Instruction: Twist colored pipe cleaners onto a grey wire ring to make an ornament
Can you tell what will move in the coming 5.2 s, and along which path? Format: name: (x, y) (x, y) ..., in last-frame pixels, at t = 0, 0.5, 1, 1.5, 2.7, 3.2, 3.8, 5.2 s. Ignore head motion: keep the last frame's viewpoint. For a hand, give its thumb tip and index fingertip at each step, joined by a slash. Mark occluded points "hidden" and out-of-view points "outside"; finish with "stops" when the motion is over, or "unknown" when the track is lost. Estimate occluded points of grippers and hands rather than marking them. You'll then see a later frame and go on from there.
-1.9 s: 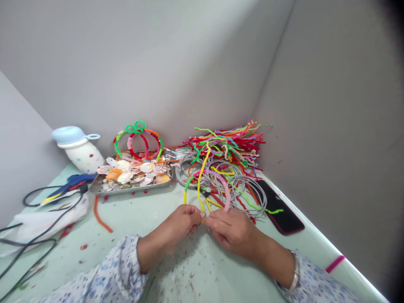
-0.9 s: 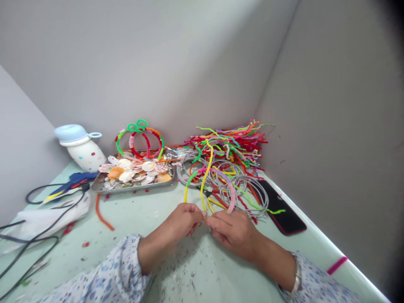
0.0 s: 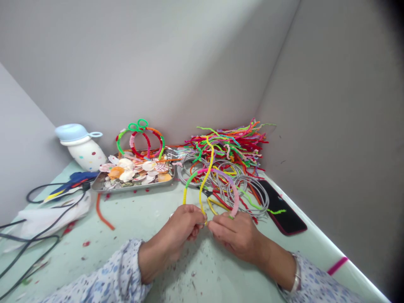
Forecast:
wire ring wrapped in colored pipe cleaners: (210, 194) (212, 190) (216, 190) (217, 190) (217, 189) (219, 188) (225, 185) (232, 180)
yellow pipe cleaner: (206, 177) (209, 175) (212, 175) (215, 173) (213, 174) (214, 174) (214, 179) (223, 188)
left hand: (204, 222)/(201, 223) (208, 210)/(208, 212) (206, 213)/(212, 214) (206, 213)/(212, 217) (208, 213)/(214, 213) (204, 212)/(211, 213) (209, 220)/(208, 192) (205, 216)/(215, 213)
right hand: (217, 229)/(208, 228) (219, 220)/(211, 221) (220, 216)/(212, 217) (221, 217)/(212, 216) (219, 214)/(212, 212) (221, 213)/(214, 211) (224, 209)/(219, 207) (231, 201)/(225, 198)

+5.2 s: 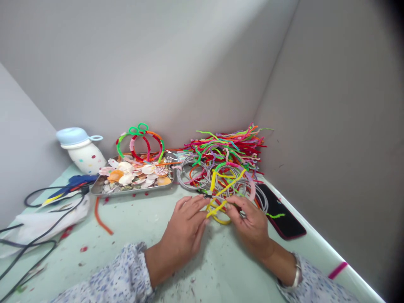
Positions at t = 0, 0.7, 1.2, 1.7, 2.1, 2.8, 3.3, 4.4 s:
wire ring wrapped in colored pipe cleaners: (232, 184) (226, 188) (217, 194) (216, 195) (217, 195) (215, 197) stops
yellow pipe cleaner: (222, 192) (213, 218) (206, 234) (207, 238) (207, 235) (209, 245) (193, 252) (220, 212)
left hand: (204, 220)/(215, 217) (211, 215)/(211, 210) (214, 219)/(212, 221) (212, 223)/(211, 228) (212, 220)/(212, 218) (207, 217)/(206, 220) (212, 219)/(206, 222) (210, 219)/(204, 222)
right hand: (231, 205)/(225, 202) (225, 212)/(219, 211) (218, 219)/(213, 218) (217, 221)/(211, 220) (219, 215)/(213, 213) (217, 220)/(210, 218) (217, 221)/(211, 221) (215, 223)/(209, 222)

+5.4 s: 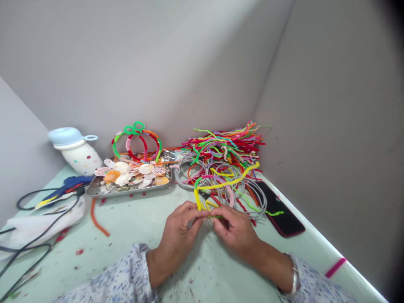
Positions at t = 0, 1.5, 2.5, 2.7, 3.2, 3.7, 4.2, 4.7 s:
wire ring wrapped in colored pipe cleaners: (213, 196) (215, 194) (216, 195) (216, 194) (229, 183) (216, 194) stops
yellow pipe cleaner: (218, 186) (201, 190) (200, 200) (199, 201) (210, 216) (206, 237) (208, 250) (203, 251)
left hand: (203, 217)/(210, 215) (204, 214)/(207, 220) (207, 214)/(208, 224) (208, 214)/(209, 224) (200, 216)/(210, 215) (202, 216)/(207, 212) (206, 218)/(208, 217) (205, 219)/(208, 221)
right hand: (216, 219)/(210, 217) (215, 220)/(209, 216) (216, 220)/(209, 218) (217, 219)/(209, 216) (226, 205)/(219, 200) (218, 216)/(211, 214) (217, 219)/(210, 217) (217, 222)/(210, 220)

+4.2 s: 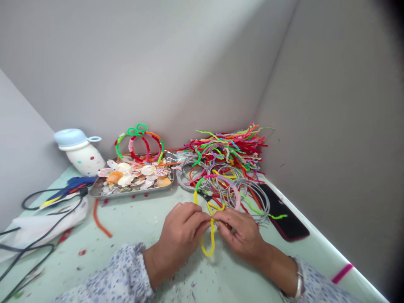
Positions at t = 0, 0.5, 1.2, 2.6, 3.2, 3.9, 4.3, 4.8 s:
yellow pipe cleaner: (210, 253) (205, 254) (194, 257) (189, 250) (190, 248) (197, 250) (200, 248) (196, 245)

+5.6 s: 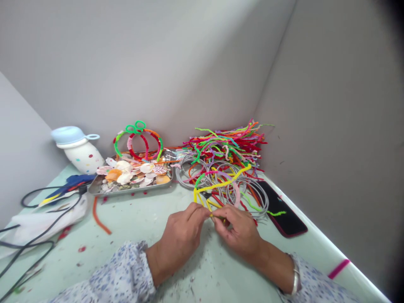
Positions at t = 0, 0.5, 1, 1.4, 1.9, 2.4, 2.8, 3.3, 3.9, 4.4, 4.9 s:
wire ring wrapped in colored pipe cleaners: (217, 195) (218, 194) (217, 196) (217, 195) (215, 195) (216, 194) (216, 194) (225, 186) (224, 189) (216, 195) (216, 195)
yellow pipe cleaner: (215, 187) (208, 176) (203, 184) (202, 185) (201, 185) (200, 186) (203, 185) (211, 184) (212, 215) (206, 245) (200, 260)
left hand: (202, 218)/(211, 215) (205, 216)/(210, 213) (204, 218)/(210, 218) (203, 216)/(210, 220) (201, 217)/(208, 219) (202, 218)/(210, 219) (206, 221)/(213, 222) (206, 227)/(207, 194) (199, 217)/(213, 208) (206, 215)/(208, 213) (206, 216)/(209, 214)
right hand: (216, 218)/(213, 218) (217, 216)/(213, 216) (216, 219)/(213, 220) (216, 219)/(211, 220) (216, 218)/(209, 213) (216, 218)/(210, 216) (218, 218)/(213, 216) (224, 207)/(219, 204) (224, 206)/(220, 204) (217, 214)/(212, 212) (217, 215)/(212, 213)

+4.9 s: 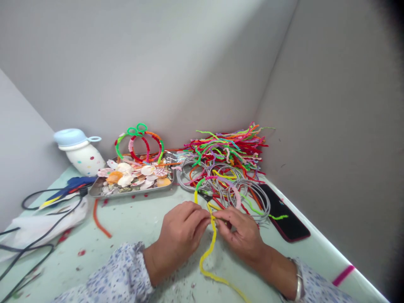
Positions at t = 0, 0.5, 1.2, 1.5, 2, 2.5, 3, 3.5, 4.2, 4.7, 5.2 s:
yellow pipe cleaner: (202, 266) (186, 260) (189, 258) (187, 256) (181, 248) (182, 246) (188, 240) (188, 245) (191, 211) (200, 179) (203, 182)
left hand: (207, 220)/(211, 217) (206, 218)/(209, 221) (208, 219)/(209, 221) (208, 220)/(209, 222) (209, 217)/(209, 222) (207, 217)/(206, 224) (209, 216)/(204, 218) (206, 221)/(213, 218) (203, 222)/(213, 216) stops

